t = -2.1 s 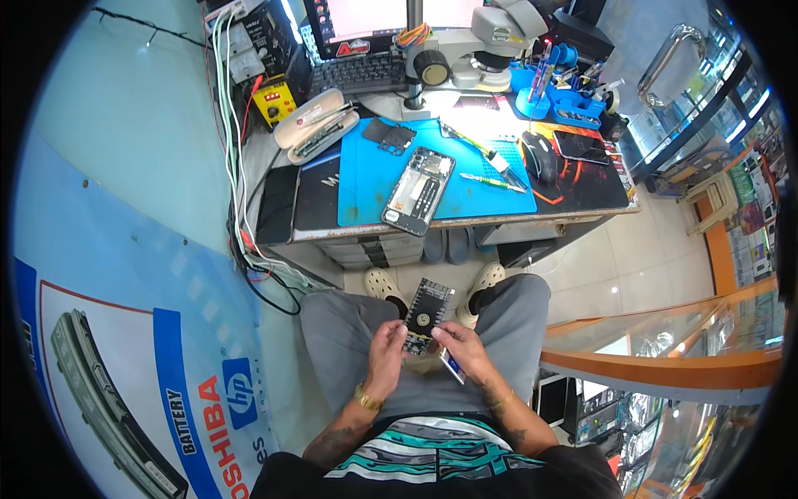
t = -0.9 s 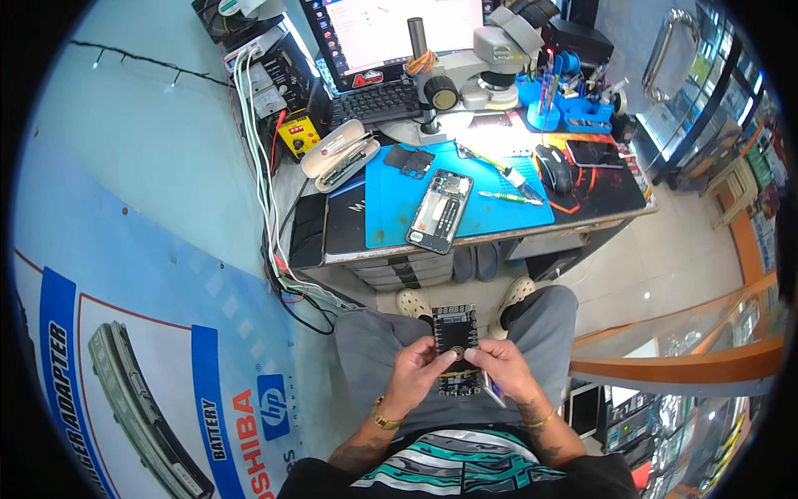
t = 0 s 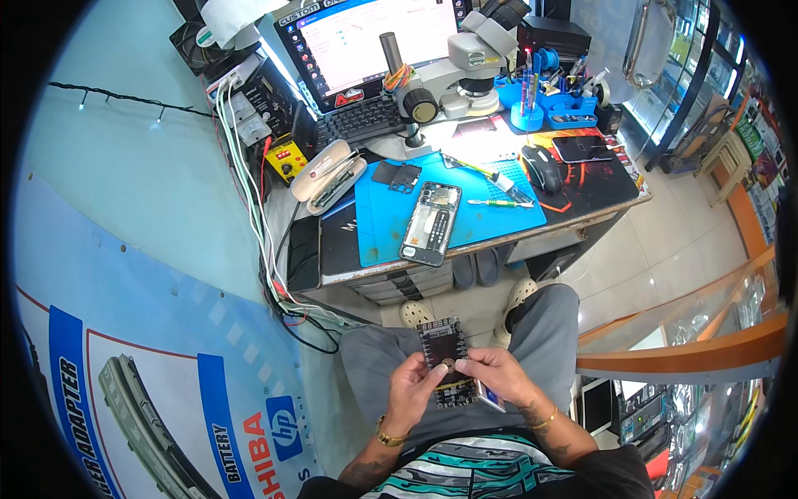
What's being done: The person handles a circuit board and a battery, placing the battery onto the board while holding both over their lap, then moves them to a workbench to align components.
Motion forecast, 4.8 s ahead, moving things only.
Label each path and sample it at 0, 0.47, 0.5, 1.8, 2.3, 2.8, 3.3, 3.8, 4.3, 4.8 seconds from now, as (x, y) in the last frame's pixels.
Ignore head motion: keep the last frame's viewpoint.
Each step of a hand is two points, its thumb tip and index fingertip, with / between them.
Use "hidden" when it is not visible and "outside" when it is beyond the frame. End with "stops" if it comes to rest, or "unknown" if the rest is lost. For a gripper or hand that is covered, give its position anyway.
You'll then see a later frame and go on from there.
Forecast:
black circuit board: (448, 362) (448, 361) (448, 363) (340, 243) (333, 235) (348, 245) stops
white phone battery with blue label: (490, 395) (491, 394) (491, 395) (552, 264) (569, 356) stops
grey desk drawer: (567, 235) (567, 235) (567, 235) (581, 235) (613, 281) (614, 279) (605, 283) (605, 284) (611, 290) (622, 293)
white and yellow parts packet: hidden hidden hidden hidden (601, 228) (601, 228) (596, 225) (596, 226) (623, 237) (608, 253)
left hand: (443, 367)/(442, 356) (440, 367)/(443, 355) (440, 368)/(444, 355) (327, 248)/(322, 240) (331, 251)/(323, 244) (545, 313)/(551, 303) (581, 230)/(577, 214) (578, 227)/(588, 211) (596, 247)/(601, 234) (587, 259)/(590, 254)
right hand: (459, 364)/(465, 378) (460, 363)/(460, 374) (461, 363)/(459, 374) (567, 238)/(555, 245) (589, 330)/(576, 336) (593, 334)/(579, 336) (589, 334)/(578, 336) stops

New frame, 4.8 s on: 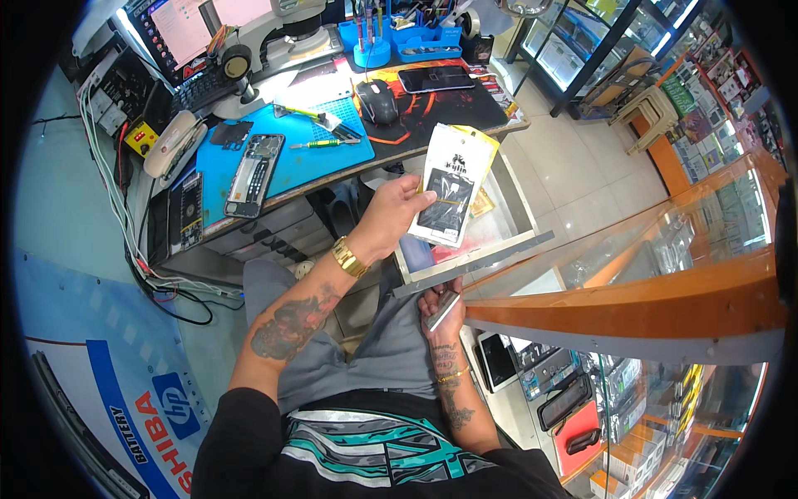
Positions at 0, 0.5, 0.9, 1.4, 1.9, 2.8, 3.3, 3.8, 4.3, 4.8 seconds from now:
black circuit board: (188, 211) (188, 211) (188, 211) (188, 211) (188, 211) (191, 199) (236, 286) (299, 310) (261, 294) (264, 270)
white phone battery with blue label: (443, 311) (444, 312) (444, 317) (445, 291) (455, 289) (424, 196) (371, 329) (335, 333) (323, 344) (331, 299)
grey desk drawer: (480, 231) (466, 226) (448, 218) (435, 204) (437, 206) (423, 172) (373, 184) (373, 184) hidden hidden
white and yellow parts packet: (453, 185) (476, 179) (457, 163) hidden hidden hidden hidden hidden hidden hidden
left hand: (434, 195)/(441, 189) (463, 196)/(472, 177) (440, 171)/(439, 164) (416, 195)/(404, 185) (436, 184)/(424, 174) (213, 211)/(189, 204) (226, 298)/(228, 278) (290, 322)/(296, 301) (264, 301)/(261, 283) (253, 280)/(256, 262)
right hand: (460, 277)/(447, 279) (462, 278)/(446, 281) (461, 280)/(449, 279) (463, 255)/(446, 256) (469, 251)/(453, 260) (436, 166)/(421, 172) (368, 312)/(366, 289) (327, 325)/(329, 293) (305, 317)/(305, 316) (313, 268)/(312, 273)

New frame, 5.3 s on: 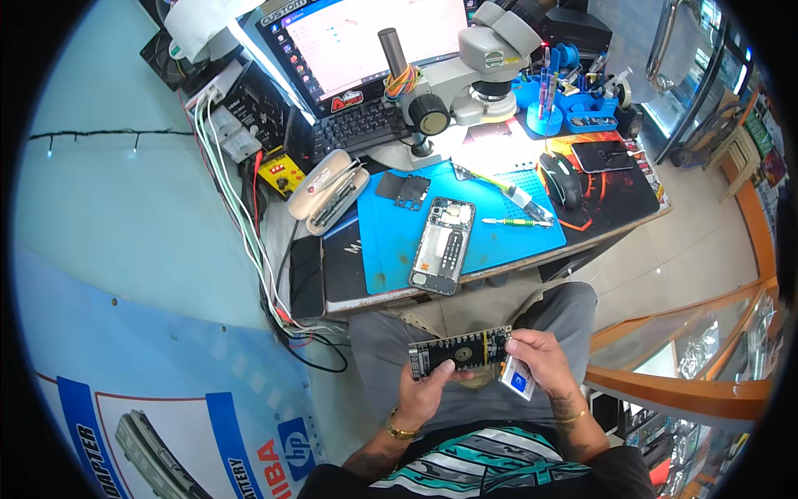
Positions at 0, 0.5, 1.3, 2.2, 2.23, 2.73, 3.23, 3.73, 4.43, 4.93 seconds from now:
white phone battery with blue label: (519, 378) (512, 376) (513, 376) (506, 366) (503, 368) (488, 373) (481, 375) (474, 376) (474, 382) (473, 386)
left hand: (448, 362)/(452, 348) (443, 358)/(448, 343) (445, 357)/(450, 343) (439, 356)/(428, 334) (440, 357)/(429, 335) (450, 359)/(443, 340) (458, 361)/(448, 341) (462, 364)/(450, 344) (462, 368)/(450, 345) (465, 371)/(456, 349)
right hand: (508, 344)/(498, 344) (502, 341)/(493, 340) (503, 341)/(493, 341) (507, 357)/(516, 322) (504, 360)/(513, 324) (492, 368)/(497, 333) (487, 370)/(492, 335) (482, 374)/(488, 340) (503, 352)/(509, 317) (497, 363)/(495, 334)

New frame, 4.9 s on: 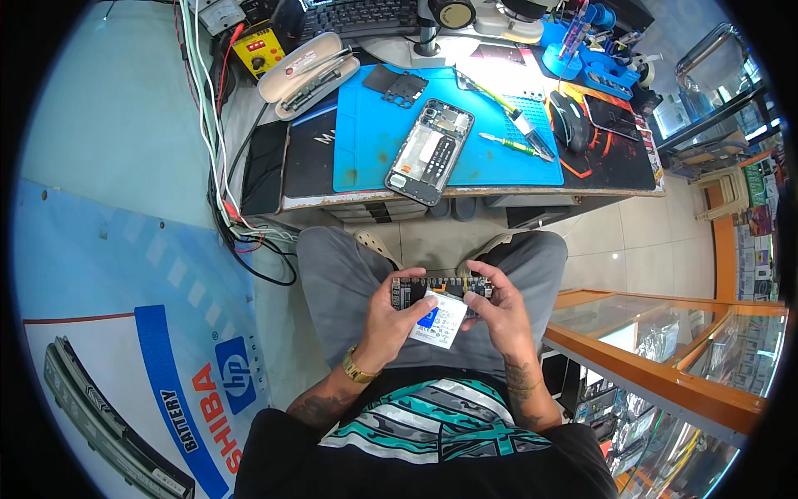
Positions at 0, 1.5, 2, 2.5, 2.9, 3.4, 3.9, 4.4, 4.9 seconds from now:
black circuit board: (441, 289) (444, 287) (443, 296) (457, 290) (457, 281) (459, 283) (478, 252) (484, 207) (495, 197)
white phone battery with blue label: (438, 319) (422, 309) (420, 314) (393, 294) (400, 311) (402, 317) (370, 301) (380, 270) (367, 276)
left hand: (431, 301)/(423, 274) (418, 287)/(416, 263) (420, 294)/(418, 266) (384, 277)/(384, 257) (381, 287)/(390, 278) (389, 297)/(397, 288) (378, 260)/(373, 224) (394, 238)/(383, 201) (390, 241)/(395, 217)
right hand: (467, 297)/(469, 265) (473, 301)/(470, 290) (476, 298)/(469, 273) (456, 307)/(458, 297) (458, 296)/(463, 292) (462, 295)/(465, 287) (474, 266)/(469, 255) (486, 218)/(490, 209) (493, 209)/(498, 203)

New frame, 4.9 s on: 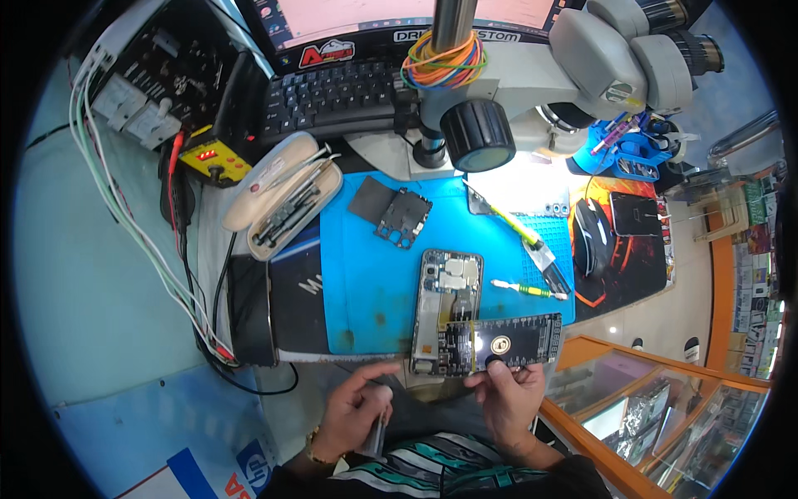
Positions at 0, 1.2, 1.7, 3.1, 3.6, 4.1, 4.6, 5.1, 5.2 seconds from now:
black circuit board: (500, 344) (501, 372) (490, 358) (491, 338) (475, 332) stops
white phone battery with blue label: (373, 428) (413, 428) (405, 420) (411, 390) stops
opened phone with exposed internals: (446, 307) (446, 307) (446, 307) (438, 295) (442, 287) (441, 285) (442, 287) (439, 286) (437, 283)
left hand: (392, 395)/(396, 360) (442, 382)/(450, 378) (433, 371)/(440, 364) (423, 350)/(424, 360) (428, 349)/(434, 353) (426, 348)/(433, 353) (427, 350)/(435, 353) (425, 347)/(425, 356) (423, 344)/(425, 350)
right hand: (496, 362)/(502, 348) (495, 385)/(500, 371) (486, 375)/(488, 361) (497, 351)/(494, 344) (482, 346)/(482, 338) stops

